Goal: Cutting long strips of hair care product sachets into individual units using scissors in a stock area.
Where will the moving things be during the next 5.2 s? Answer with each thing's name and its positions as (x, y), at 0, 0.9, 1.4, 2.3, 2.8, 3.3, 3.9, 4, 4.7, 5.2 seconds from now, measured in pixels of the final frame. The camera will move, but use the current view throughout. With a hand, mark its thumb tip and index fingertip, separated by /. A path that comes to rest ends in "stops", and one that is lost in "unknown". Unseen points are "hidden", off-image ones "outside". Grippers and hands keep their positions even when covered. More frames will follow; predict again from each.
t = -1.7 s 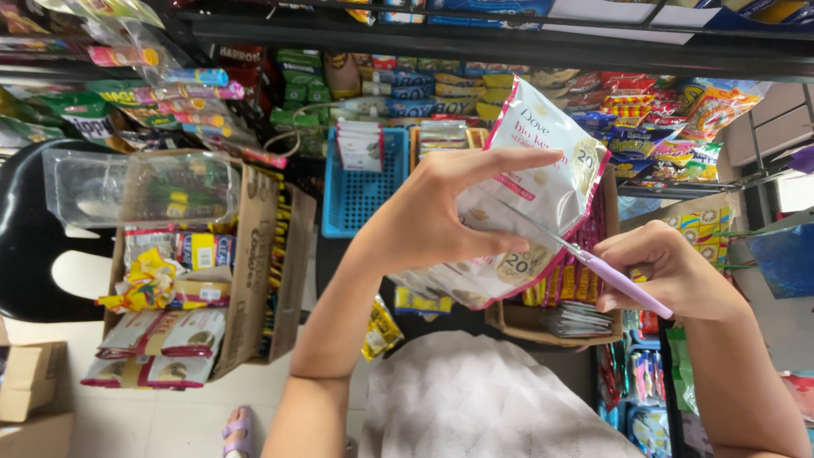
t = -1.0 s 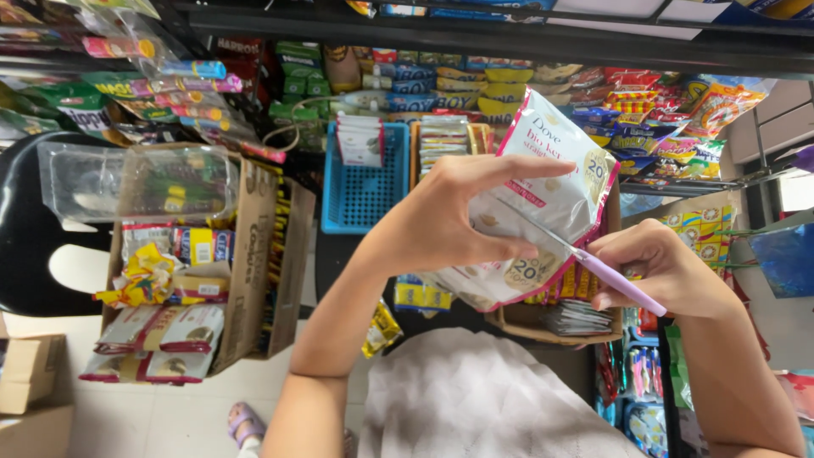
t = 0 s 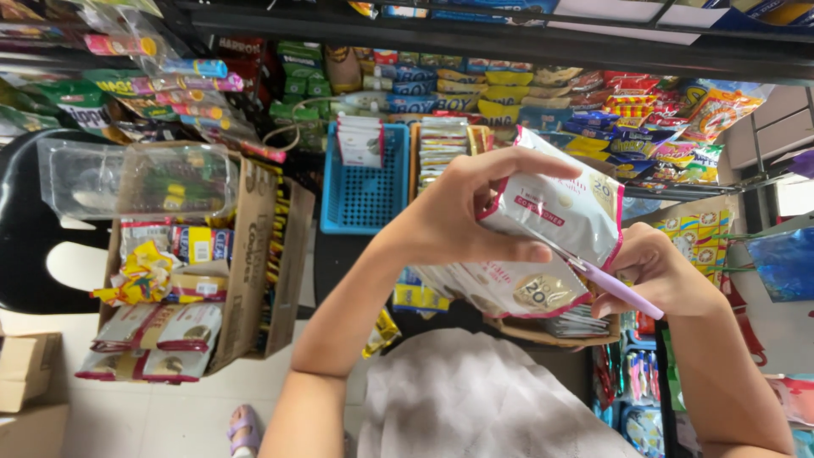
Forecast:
purple-handled scissors: (591, 272) (609, 291) (569, 274) (510, 169) (349, 164) (334, 152) (386, 146) (409, 164) (603, 180) (511, 193)
white and pink Dove sachet strip: (528, 248) (526, 256) (522, 274) (456, 259) (380, 228) (363, 237) (368, 240) (364, 234) (520, 222) (517, 166)
single Dove sachet: hidden hidden (566, 228) (469, 229) (360, 155) (358, 148) stops
left hand: (547, 261)/(569, 179) (544, 266)/(566, 212) (543, 274)/(566, 214) (447, 260)/(463, 235) (365, 251)/(361, 241) (355, 257)/(352, 253) (359, 248)/(357, 245) (363, 233)/(358, 231) (503, 236)/(524, 227) (537, 213)/(523, 170)
right hand: (602, 313)/(596, 291) (591, 313)/(564, 232) (569, 289)/(561, 216) (486, 217)/(491, 190) (375, 162)/(366, 150) (366, 153)/(358, 139) (379, 149)/(382, 150) (401, 182)/(394, 169) (549, 201)/(555, 199) (521, 232)/(522, 231)

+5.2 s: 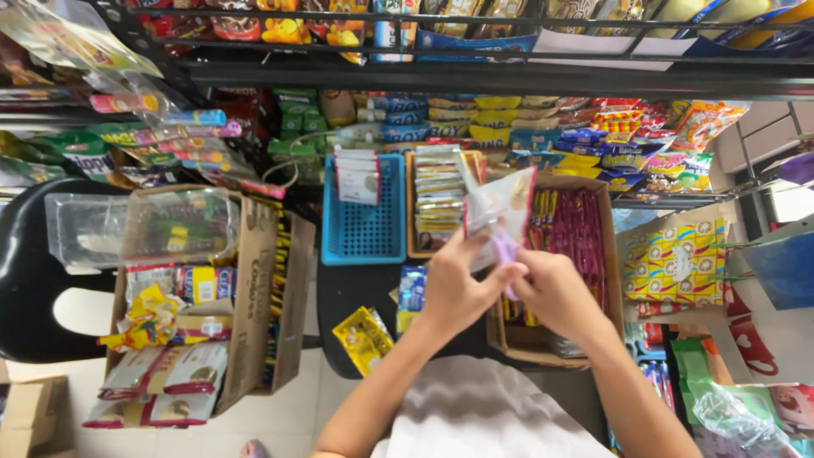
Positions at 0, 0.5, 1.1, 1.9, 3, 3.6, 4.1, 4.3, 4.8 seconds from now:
purple-handled scissors: (497, 235) (489, 254) (573, 254) (594, 292) (582, 291) (577, 294) (570, 299) (567, 298) (561, 298)
white and pink Dove sachet strip: (499, 214) (490, 209) (453, 184) (492, 209) (509, 223) (504, 232) (515, 242) (514, 243) (525, 251)
left hand: (518, 264)/(502, 222) (503, 247)/(498, 223) (466, 225)/(455, 166) (497, 279)/(493, 174) (497, 291)/(517, 188) (501, 298)/(519, 191) (507, 306)/(532, 207) (506, 307)/(531, 206) (510, 314)/(544, 216)
right hand: (510, 274)/(511, 272) (494, 258)/(496, 254) (570, 290)/(563, 263) (623, 352)/(623, 325) (608, 344)/(592, 316) (603, 344)/(599, 328) (596, 350)/(588, 327) (590, 348)/(592, 330) (592, 344)/(570, 314)

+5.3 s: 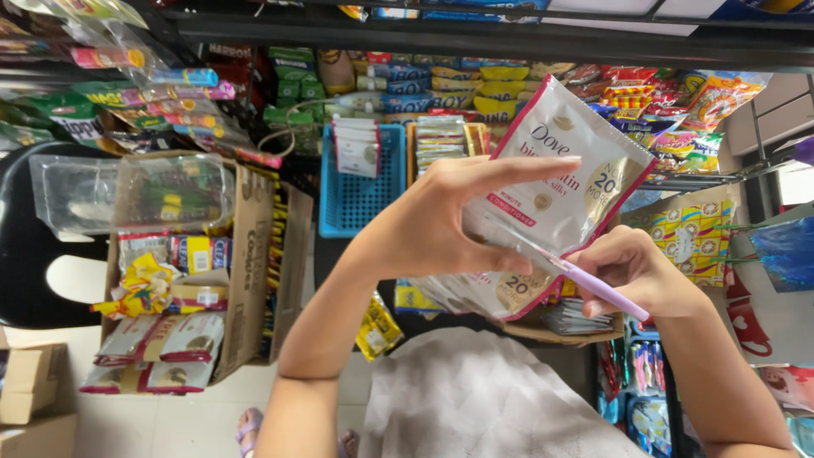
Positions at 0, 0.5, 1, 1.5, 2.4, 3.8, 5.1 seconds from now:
purple-handled scissors: (567, 267) (583, 273) (583, 274) (610, 294) (572, 273) (461, 155) (333, 162)
white and pink Dove sachet strip: (537, 210) (528, 239) (526, 246) (531, 266) (533, 290) (421, 255) (404, 279)
single Dove sachet: hidden hidden hidden hidden (586, 241) (437, 170) (348, 143)
left hand: (526, 276)/(565, 167) (529, 266)/(561, 189) (530, 271)/(565, 192) (551, 285)/(583, 223) (553, 293)/(588, 230) (428, 253)/(410, 213) (399, 288)/(396, 281)
right hand: (590, 312)/(578, 286) (600, 311)/(570, 272) (600, 307)/(571, 260) (602, 315)/(556, 217) (583, 303)/(555, 214) (473, 160)/(480, 145) (363, 161)/(350, 138)

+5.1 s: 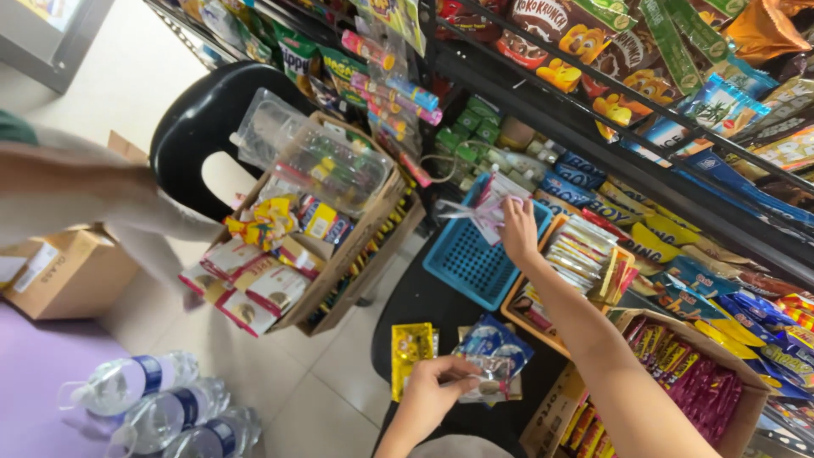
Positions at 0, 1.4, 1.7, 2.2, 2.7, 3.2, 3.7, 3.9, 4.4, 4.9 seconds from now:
purple-handled scissors: (473, 214) (612, 388) outside outside outside outside outside outside outside outside
white and pink Dove sachet strip: (485, 378) (564, 385) (679, 422) (755, 457) outside outside outside outside outside outside
single Dove sachet: (499, 210) (527, 265) stops
left hand: (476, 384)/(476, 375) (573, 383)/(574, 370) outside/(671, 366) (756, 431)/(788, 395) outside outside outside outside outside outside
right hand: (499, 229)/(502, 205) (589, 392)/(591, 372) (714, 430)/(728, 431) outside outside outside outside outside outside outside

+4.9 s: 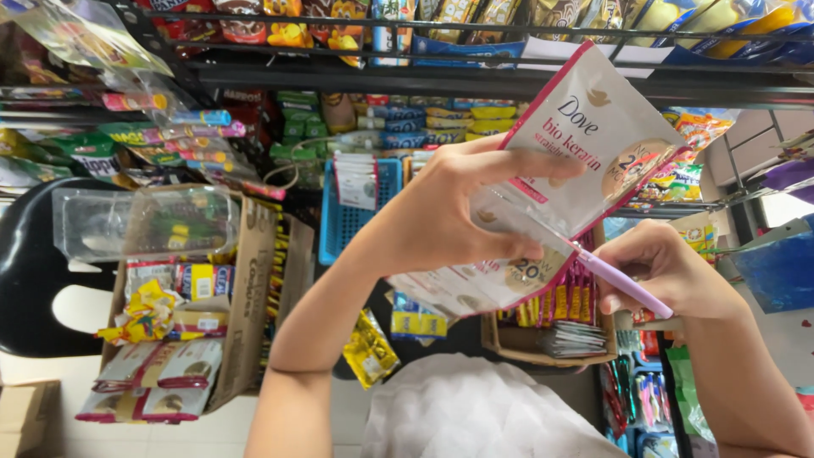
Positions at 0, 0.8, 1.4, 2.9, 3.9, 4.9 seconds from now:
purple-handled scissors: (582, 256) (584, 270) (599, 285) (636, 143) (357, 167) (345, 208)
white and pink Dove sachet strip: (534, 210) (542, 228) (542, 242) (474, 270) (346, 241) (339, 287)
single Dove sachet: hidden hidden (593, 196) (514, 215) (358, 176) (357, 181)
left hand: (538, 261)/(578, 169) (544, 275)/(580, 192) (544, 273)/(578, 197) (481, 243)/(503, 215) (344, 234)/(336, 227) (335, 281)/(328, 273)
right hand: (603, 312)/(609, 297) (599, 313)/(601, 300) (607, 316)/(588, 265) (595, 203)/(580, 178) (369, 174)/(368, 171) (351, 222)/(363, 214)

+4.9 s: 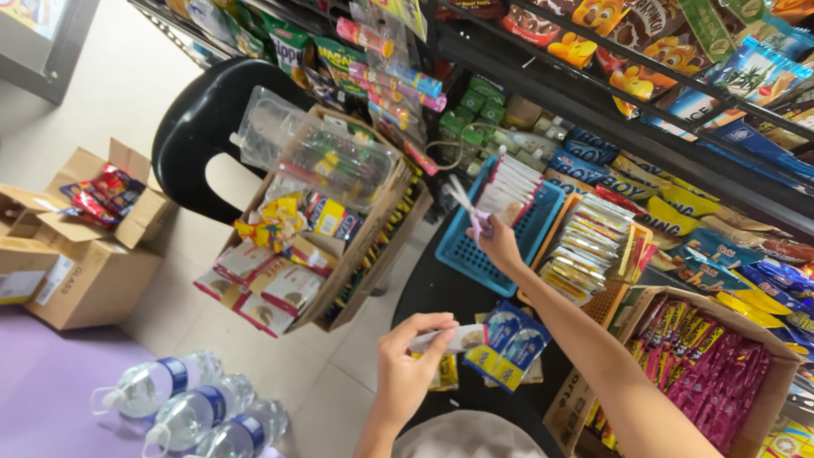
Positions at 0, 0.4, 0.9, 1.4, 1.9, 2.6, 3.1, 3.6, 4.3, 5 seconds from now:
purple-handled scissors: (473, 215) (470, 213) (474, 221) (558, 352) (771, 436) outside outside outside outside outside
white and pink Dove sachet strip: (450, 338) (437, 346) (443, 360) (521, 361) (639, 433) (722, 443) outside outside outside outside
single Dove sachet: (501, 198) (504, 197) (504, 203) (513, 211) stops
left hand: (449, 330)/(447, 318) (433, 344)/(430, 331) (442, 354)/(438, 336) (520, 362)/(518, 354) (618, 438)/(629, 415) (719, 443)/(753, 408) outside outside outside outside
right hand: (471, 232)/(486, 230) (475, 228)/(487, 217) (475, 237)/(483, 228) (549, 363)/(540, 339) (721, 437)/(723, 414) outside outside outside outside outside

